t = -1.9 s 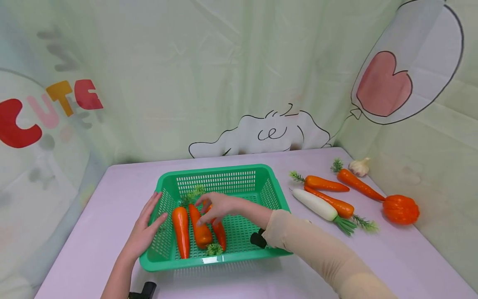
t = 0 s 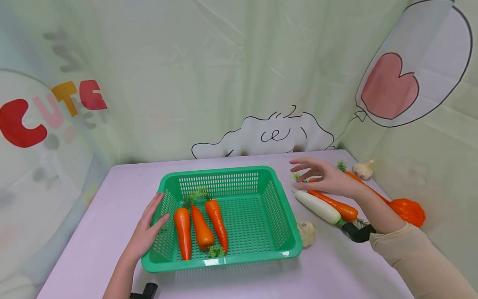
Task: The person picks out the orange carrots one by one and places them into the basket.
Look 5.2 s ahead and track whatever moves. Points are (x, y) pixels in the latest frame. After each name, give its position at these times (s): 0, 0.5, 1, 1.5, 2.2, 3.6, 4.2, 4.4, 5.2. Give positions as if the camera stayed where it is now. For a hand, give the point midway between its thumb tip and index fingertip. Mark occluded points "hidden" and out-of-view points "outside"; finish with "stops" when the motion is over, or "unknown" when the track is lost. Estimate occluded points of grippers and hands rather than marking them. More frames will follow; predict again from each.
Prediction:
orange toy carrot with green leaves: (336, 205) (336, 205) (336, 205) (336, 205) (336, 205) (329, 200) (314, 195) (308, 193) (282, 186)
right hand: (304, 175) (323, 180) (338, 184) (349, 193) (348, 203) (347, 199) (332, 193) (326, 190) (298, 183)

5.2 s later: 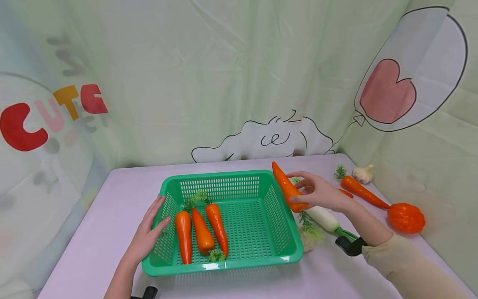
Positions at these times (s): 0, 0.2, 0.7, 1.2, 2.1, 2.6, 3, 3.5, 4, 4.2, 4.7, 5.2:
orange toy carrot with green leaves: (288, 189) (280, 188) (259, 187) (242, 190) (227, 203) (227, 216) (226, 221) (225, 223) (229, 221) stops
right hand: (300, 187) (291, 186) (270, 185) (252, 189) (236, 202) (235, 216) (232, 222) (233, 222) (235, 213) (237, 208) (253, 194) (276, 185)

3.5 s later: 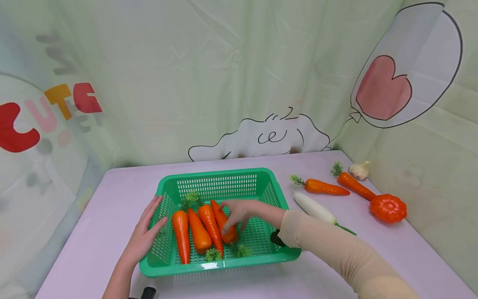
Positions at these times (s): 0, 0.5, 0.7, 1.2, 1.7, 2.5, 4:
right hand: (231, 221) (233, 211) (235, 207) (250, 192) (274, 183) (310, 181) (331, 184)

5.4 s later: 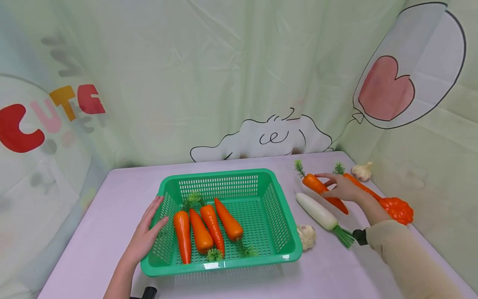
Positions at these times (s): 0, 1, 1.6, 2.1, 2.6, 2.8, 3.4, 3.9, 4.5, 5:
orange toy carrot with green leaves: (323, 192) (298, 186) (278, 183) (262, 187) (249, 190) (244, 195) (241, 203) (237, 211) (236, 217) (238, 219)
right hand: (328, 185) (306, 177) (287, 174) (270, 177) (256, 183) (252, 188) (247, 195) (245, 205) (243, 209) (241, 202)

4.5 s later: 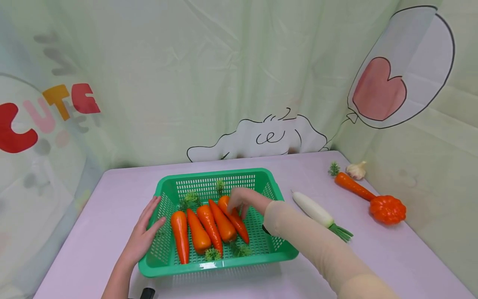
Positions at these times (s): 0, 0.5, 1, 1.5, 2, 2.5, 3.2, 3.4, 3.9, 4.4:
orange toy carrot with green leaves: (354, 186) (354, 186) (354, 186) (354, 186) (354, 186) (354, 186) (354, 186) (354, 186) (350, 185) (343, 192)
right hand: (241, 208) (239, 201) (248, 193) (272, 180) (304, 168) (329, 163) (356, 165) (358, 170) (353, 176) (344, 184)

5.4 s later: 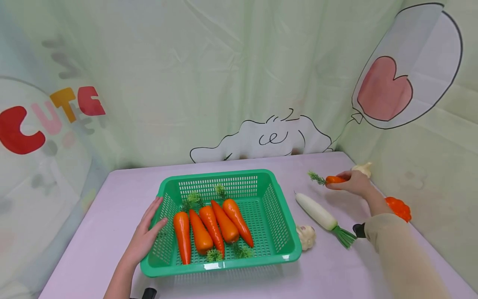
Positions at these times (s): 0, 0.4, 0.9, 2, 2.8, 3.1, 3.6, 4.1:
orange toy carrot with green leaves: (343, 180) (339, 171) (321, 168) (274, 191) (257, 212) (255, 217) (251, 218) (256, 220)
right hand: (342, 182) (340, 173) (323, 169) (279, 195) (263, 221) (263, 227) (266, 229) unknown

